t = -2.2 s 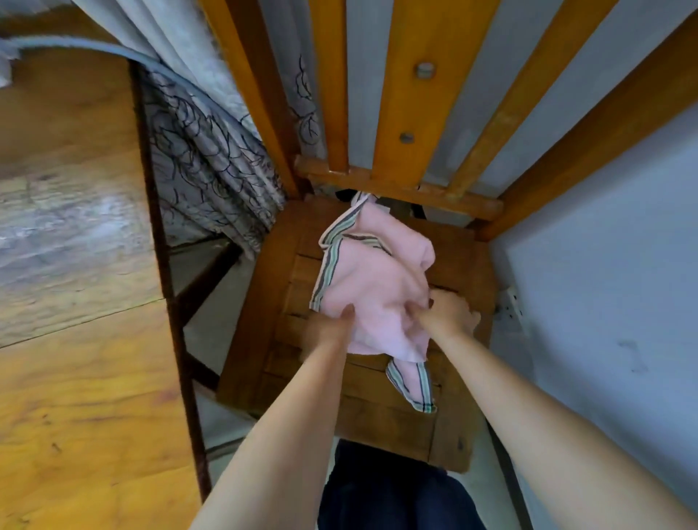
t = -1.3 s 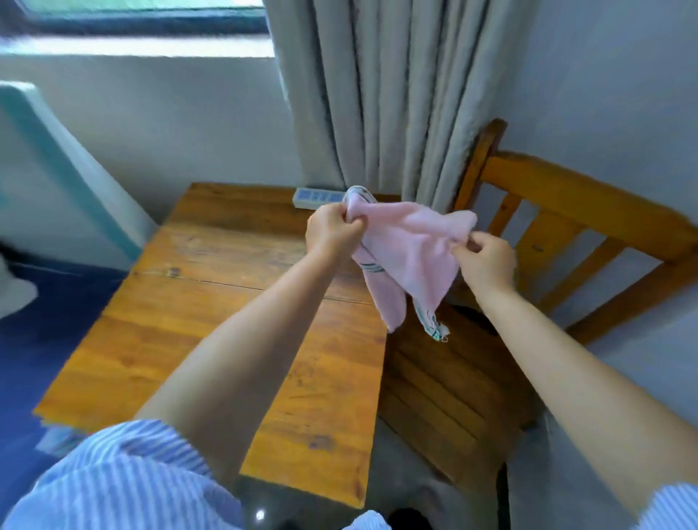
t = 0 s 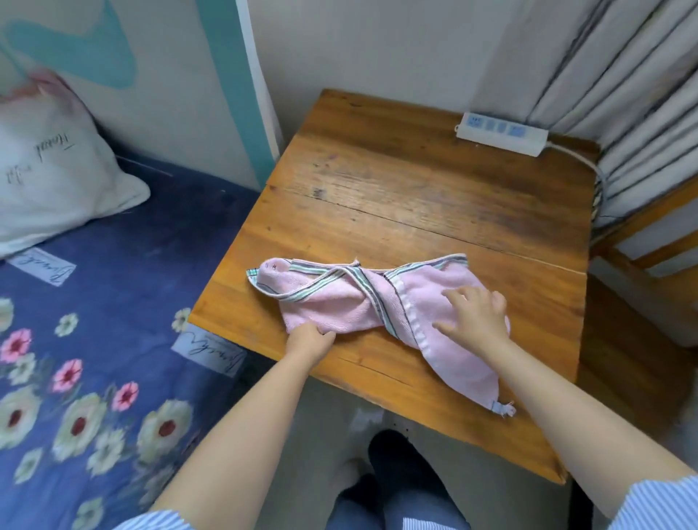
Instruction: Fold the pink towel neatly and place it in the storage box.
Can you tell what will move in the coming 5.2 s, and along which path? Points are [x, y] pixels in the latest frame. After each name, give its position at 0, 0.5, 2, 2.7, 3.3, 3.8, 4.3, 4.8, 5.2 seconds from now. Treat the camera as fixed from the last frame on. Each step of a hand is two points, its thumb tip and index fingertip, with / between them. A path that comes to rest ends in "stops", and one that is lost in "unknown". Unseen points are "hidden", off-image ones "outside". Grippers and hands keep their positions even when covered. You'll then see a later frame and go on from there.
pink towel with striped edges: [380, 304] [385, 300] [413, 192] [464, 171] [457, 109] [422, 268] [419, 304] [417, 305] [432, 276]
left hand: [330, 333]/[328, 345] [358, 274]/[355, 292] [307, 138]/[317, 147] [366, 84]/[371, 90] [349, 77]/[355, 78] [330, 301]/[334, 297] [350, 260]/[349, 263] [351, 221]/[355, 228] [394, 173]/[391, 182]
right hand: [433, 321]/[442, 291] [463, 322]/[450, 321] [514, 94]/[508, 91] [582, 94]/[589, 105] [577, 116]/[571, 120] [497, 365]/[493, 368] [488, 295]/[485, 304] [487, 242]/[475, 248] [525, 221]/[515, 221]

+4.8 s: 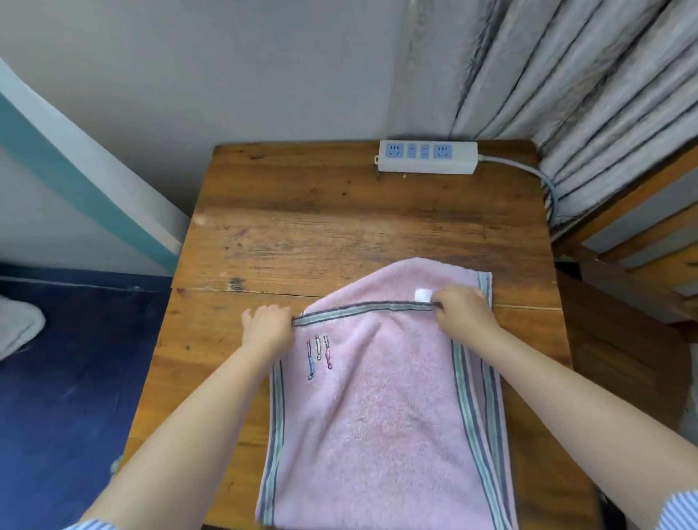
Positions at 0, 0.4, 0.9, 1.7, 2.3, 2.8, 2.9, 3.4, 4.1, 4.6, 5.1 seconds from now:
pink towel with striped edges: [384, 407] [391, 372] [391, 368] [398, 416] [388, 414] [393, 413] [392, 414] [396, 408] [381, 341] [344, 263] [340, 279]
left hand: [280, 320]/[288, 322] [313, 253]/[311, 269] [343, 255]/[346, 261] [377, 315]/[368, 317] [344, 368]/[348, 363] [376, 313]/[373, 310] [383, 314]/[382, 311] [369, 284]/[361, 278] [198, 215]/[178, 216] outside/[2, 97] [31, 147]/[59, 140]
right hand: [445, 303]/[433, 309] [480, 266]/[469, 265] [476, 284]/[468, 283] [486, 389]/[496, 394] [481, 370]/[461, 365] [488, 383]/[464, 353] [484, 384]/[459, 351] [495, 354]/[473, 346] [532, 221]/[533, 212] [648, 45]/[616, 49] [635, 80]/[587, 65]

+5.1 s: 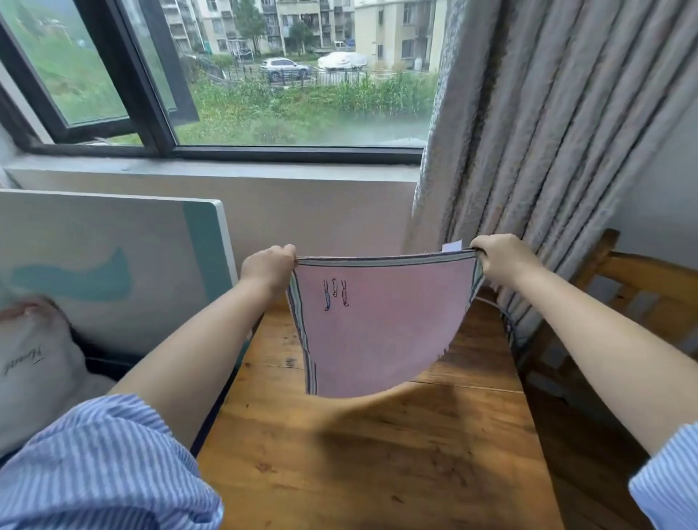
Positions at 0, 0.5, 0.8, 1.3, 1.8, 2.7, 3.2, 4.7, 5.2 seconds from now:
pink towel with striped edges: [382, 319] [353, 263] [352, 325] [347, 421] [348, 439] [358, 412] [360, 415] [363, 413] [385, 423]
left hand: [278, 257]/[282, 256] [257, 237]/[261, 236] [266, 341]/[266, 340] [251, 487]/[254, 478] [254, 484]/[255, 476] [291, 366]/[291, 369] [292, 372]/[282, 368] [390, 396]/[397, 381] [405, 386]/[422, 362]
right hand: [481, 252]/[470, 247] [446, 225]/[436, 221] [442, 337]/[434, 330] [453, 490]/[438, 499] [449, 488]/[442, 480] [420, 372]/[414, 372] [417, 376]/[423, 368] [416, 441]/[434, 439] [443, 433]/[451, 416]

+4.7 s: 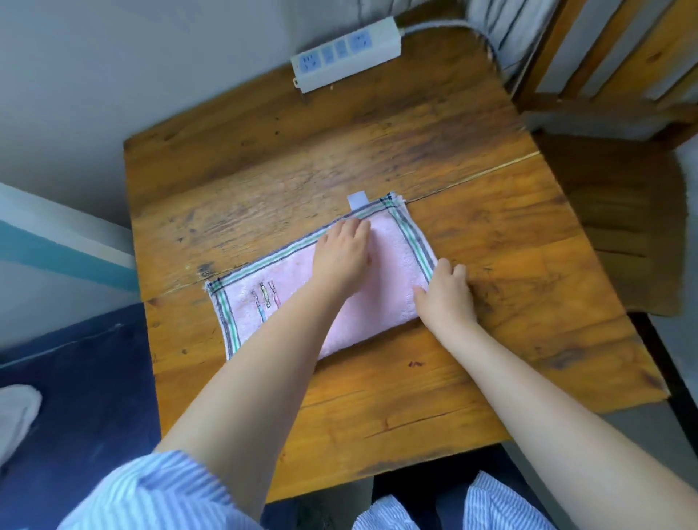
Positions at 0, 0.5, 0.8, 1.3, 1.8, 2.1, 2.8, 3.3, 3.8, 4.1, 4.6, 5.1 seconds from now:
pink towel with striped edges: [333, 286] [368, 283] [377, 282] [395, 267] [367, 304] [367, 307] [371, 308] [380, 308] [329, 390] outside hidden hidden
left hand: [360, 247]/[362, 220] [375, 220]/[385, 174] [379, 184]/[404, 163] [354, 168]/[361, 165] [305, 317]/[319, 309] [303, 332]/[316, 322] [332, 324]/[320, 288] [312, 320]/[302, 327] [273, 424]/[247, 446] outside unknown
right hand: [415, 287]/[436, 271] [447, 260]/[448, 230] [465, 215]/[456, 225] [475, 182]/[464, 181] [418, 379]/[400, 379] [411, 381]/[393, 383] [372, 306]/[377, 260] [328, 265]/[335, 245] [306, 339]/[300, 330] outside unknown

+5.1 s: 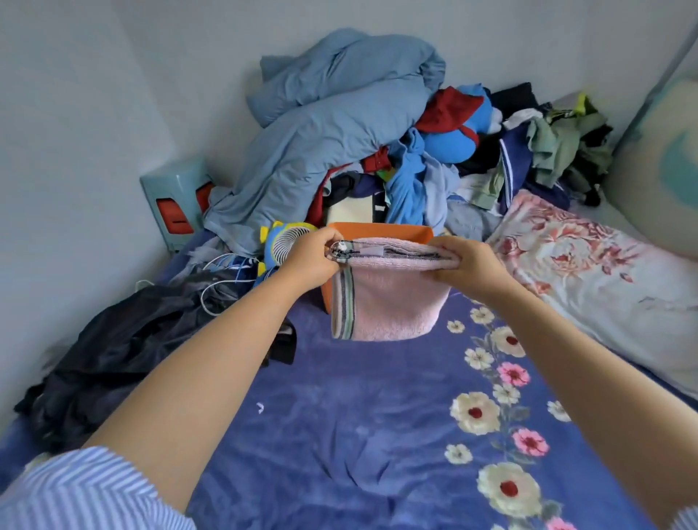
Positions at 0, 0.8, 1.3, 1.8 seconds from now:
pink towel with striped edges: [390, 288] [381, 231] [400, 278] [401, 282]
left hand: [345, 262]/[346, 251] [363, 221]/[361, 217] [382, 260]/[371, 259] [390, 280]/[387, 269]
right hand: [425, 274]/[420, 247] [404, 224]/[397, 219] [415, 257]/[412, 260] [403, 273]/[407, 266]

